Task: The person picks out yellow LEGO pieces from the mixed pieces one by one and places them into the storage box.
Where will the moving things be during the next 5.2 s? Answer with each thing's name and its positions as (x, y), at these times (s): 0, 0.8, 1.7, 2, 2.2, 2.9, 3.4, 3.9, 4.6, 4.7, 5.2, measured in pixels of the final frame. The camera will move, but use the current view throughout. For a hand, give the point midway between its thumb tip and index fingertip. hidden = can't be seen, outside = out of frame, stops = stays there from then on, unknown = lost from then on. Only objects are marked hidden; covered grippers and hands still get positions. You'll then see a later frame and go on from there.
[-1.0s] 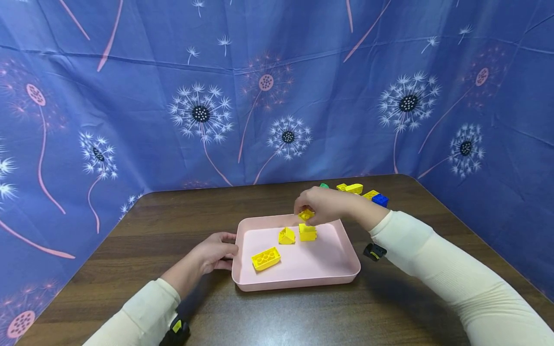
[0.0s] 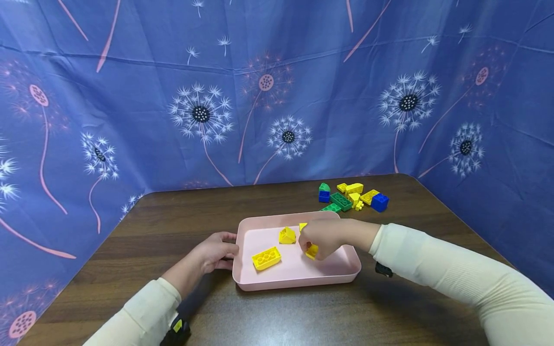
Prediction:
right hand: (318, 260) (319, 262) (328, 232) (334, 218) (338, 210) (354, 198) (356, 200) (360, 199) (359, 199) (358, 196) (355, 196)

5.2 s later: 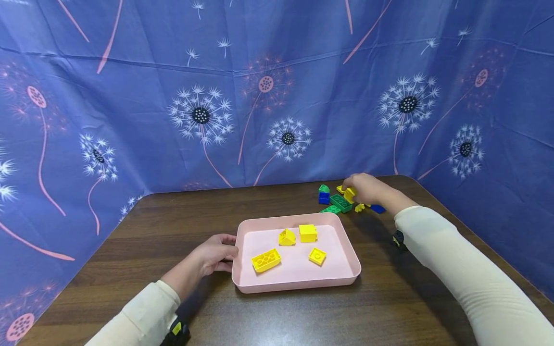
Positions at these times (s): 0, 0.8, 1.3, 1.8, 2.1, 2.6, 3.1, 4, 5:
sloped yellow LEGO brick: (349, 195) (342, 200) (327, 206) (312, 221) (301, 228) (288, 246) (291, 260) stops
right hand: (355, 197) (345, 204) (331, 210) (316, 226) (304, 234) (291, 251) (295, 264) (305, 254) (335, 215)

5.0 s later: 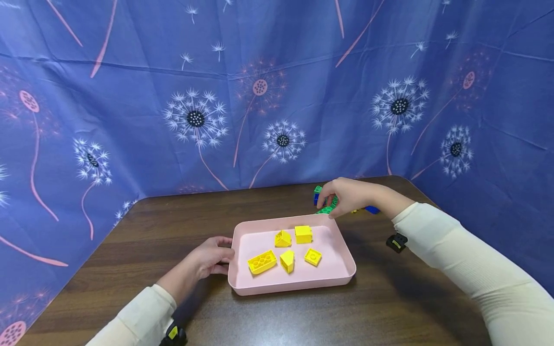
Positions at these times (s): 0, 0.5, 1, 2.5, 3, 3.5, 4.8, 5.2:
tiny yellow LEGO piece: (354, 210) (354, 210) (354, 210) (351, 205) (338, 203) (322, 210) (313, 223) (313, 227)
right hand: (330, 215) (348, 201) (353, 205) (358, 214) (343, 209) (326, 217) (321, 227) (323, 234)

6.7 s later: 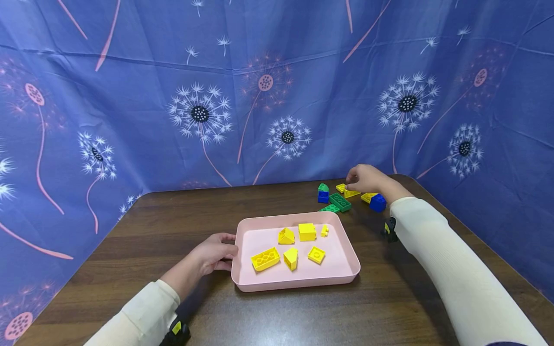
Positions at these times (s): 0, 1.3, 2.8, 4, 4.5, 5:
flat rectangular yellow LEGO plate: (369, 197) (363, 196) (353, 190) (324, 205) (306, 208) (285, 212)
right hand: (354, 187) (371, 198) (355, 195) (324, 214) (306, 217) (285, 222)

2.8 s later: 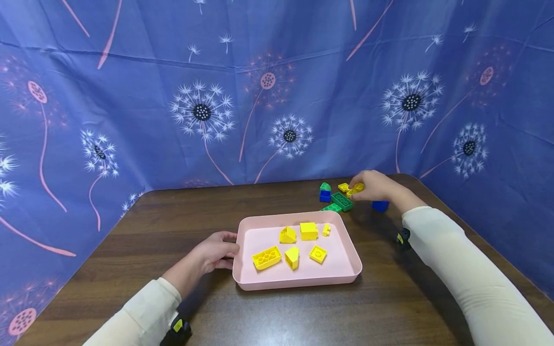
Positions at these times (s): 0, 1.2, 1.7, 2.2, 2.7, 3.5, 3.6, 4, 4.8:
flat rectangular yellow LEGO plate: (356, 189) (326, 205) (308, 208) (287, 212) (269, 227) (264, 237) stops
right hand: (358, 195) (326, 214) (308, 217) (286, 222) (269, 237) (265, 246) (265, 247) (264, 247) (268, 239)

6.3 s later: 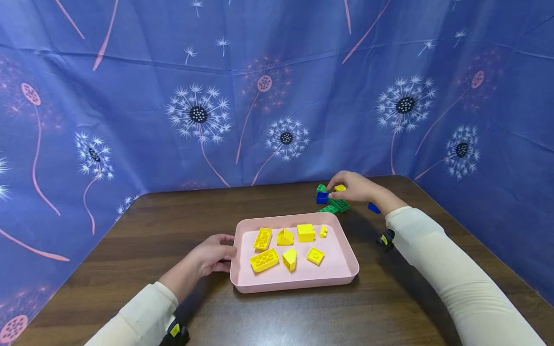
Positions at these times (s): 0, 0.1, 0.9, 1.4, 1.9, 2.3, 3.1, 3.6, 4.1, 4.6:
long yellow LEGO brick: (352, 190) (352, 190) (352, 190) (347, 192) (349, 191) (352, 192) (349, 190) (346, 193) (338, 199) (330, 207)
right hand: (336, 194) (340, 191) (354, 180) (351, 189) (354, 194) (356, 195) (354, 193) (349, 196) (339, 204) (329, 216)

